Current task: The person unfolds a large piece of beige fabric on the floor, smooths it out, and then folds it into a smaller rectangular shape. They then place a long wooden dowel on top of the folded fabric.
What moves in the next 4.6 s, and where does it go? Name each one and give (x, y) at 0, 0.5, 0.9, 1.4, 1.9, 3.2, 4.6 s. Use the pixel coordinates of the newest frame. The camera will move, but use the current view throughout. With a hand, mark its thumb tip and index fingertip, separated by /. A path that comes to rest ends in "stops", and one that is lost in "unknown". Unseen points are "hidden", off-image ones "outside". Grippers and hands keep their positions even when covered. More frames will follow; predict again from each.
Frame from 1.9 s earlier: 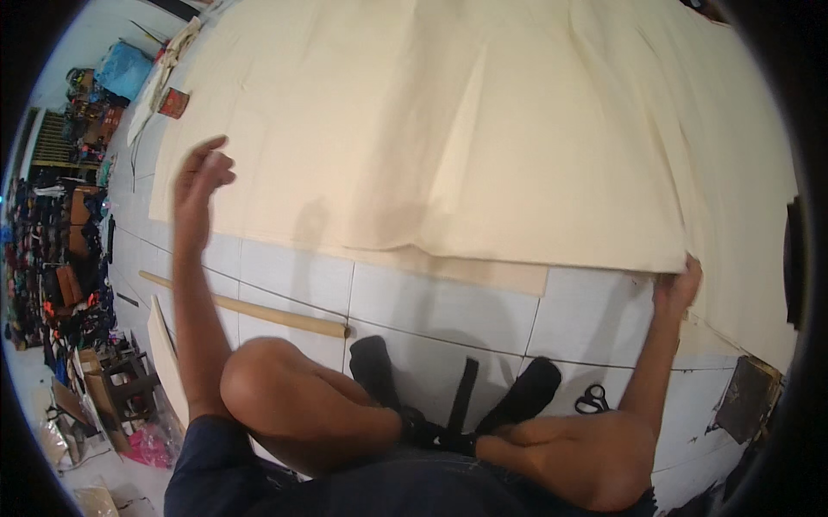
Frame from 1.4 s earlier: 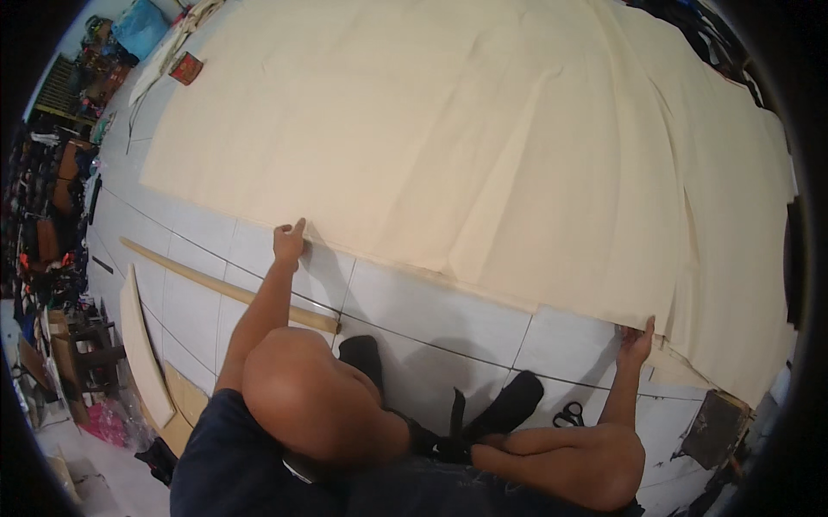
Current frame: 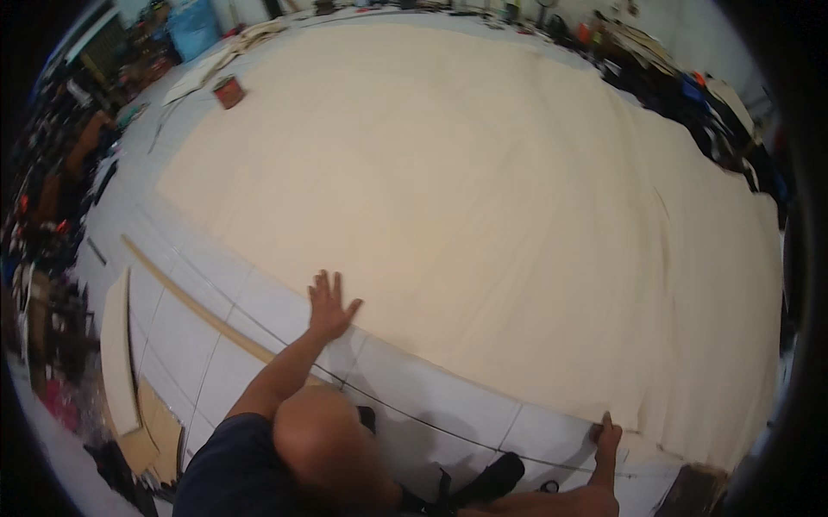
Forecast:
large beige fabric sheet: (472, 207) (439, 196) (441, 193) (455, 189) (468, 181) (360, 144) (360, 144)
long wooden dowel: (207, 317) (207, 317) (207, 317) (207, 317) (222, 292) (297, 235) (582, 208)
right hand: (606, 414)/(598, 429) (613, 404)/(606, 420) (620, 400)/(612, 414) (599, 399)/(591, 413) (613, 419)/(621, 422) (385, 311)/(379, 281) (583, 282)/(598, 273)

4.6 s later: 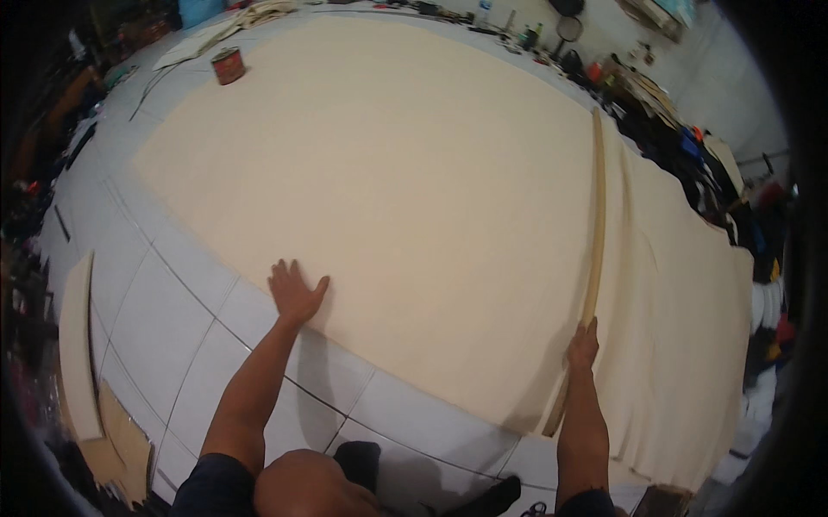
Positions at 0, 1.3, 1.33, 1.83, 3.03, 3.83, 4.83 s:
long wooden dowel: (596, 258) (390, 83) (384, 87) (412, 60) (583, 243) (460, 219) (571, 277)
left hand: (326, 279)/(294, 258) (371, 241)/(337, 224) (371, 242)/(337, 225) (373, 244)/(340, 226) (357, 225)/(329, 204) (376, 335)/(355, 299) (378, 334)/(359, 298)
right hand: (582, 324)/(595, 317) (472, 141)/(469, 126) (472, 140)/(468, 125) (461, 110)/(461, 99) (574, 372)/(587, 356) (504, 303)/(502, 281) (548, 312)/(564, 291)

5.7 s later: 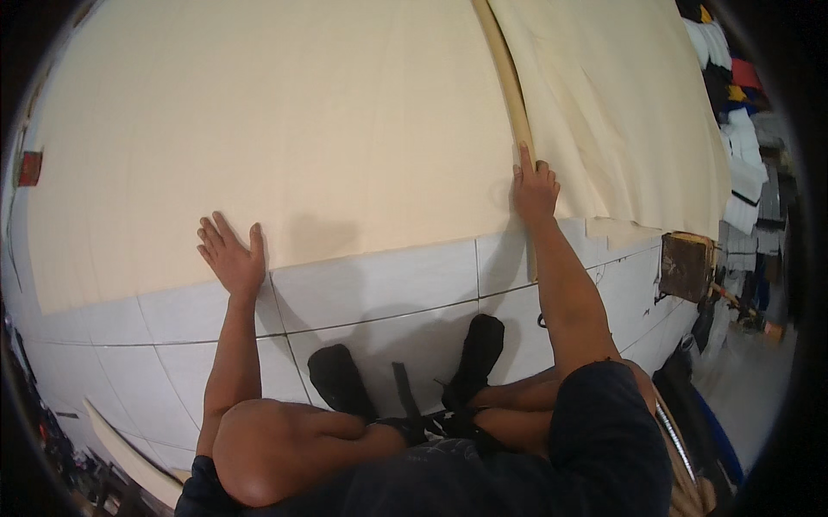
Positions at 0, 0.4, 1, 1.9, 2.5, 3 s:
long wooden dowel: (517, 116) (519, 122) (498, 36) (188, 150) (124, 263) (116, 306)
left hand: (256, 227)/(215, 214) (247, 237)/(204, 226) (255, 239)/(209, 227) (255, 233)/(222, 219) (190, 310)/(175, 322) (193, 310)/(177, 322)
right hand: (523, 172)/(525, 145) (465, 182)/(480, 157) (510, 177)/(530, 166) (352, 205)/(335, 172) (270, 259)/(248, 234) (230, 294)/(206, 271)

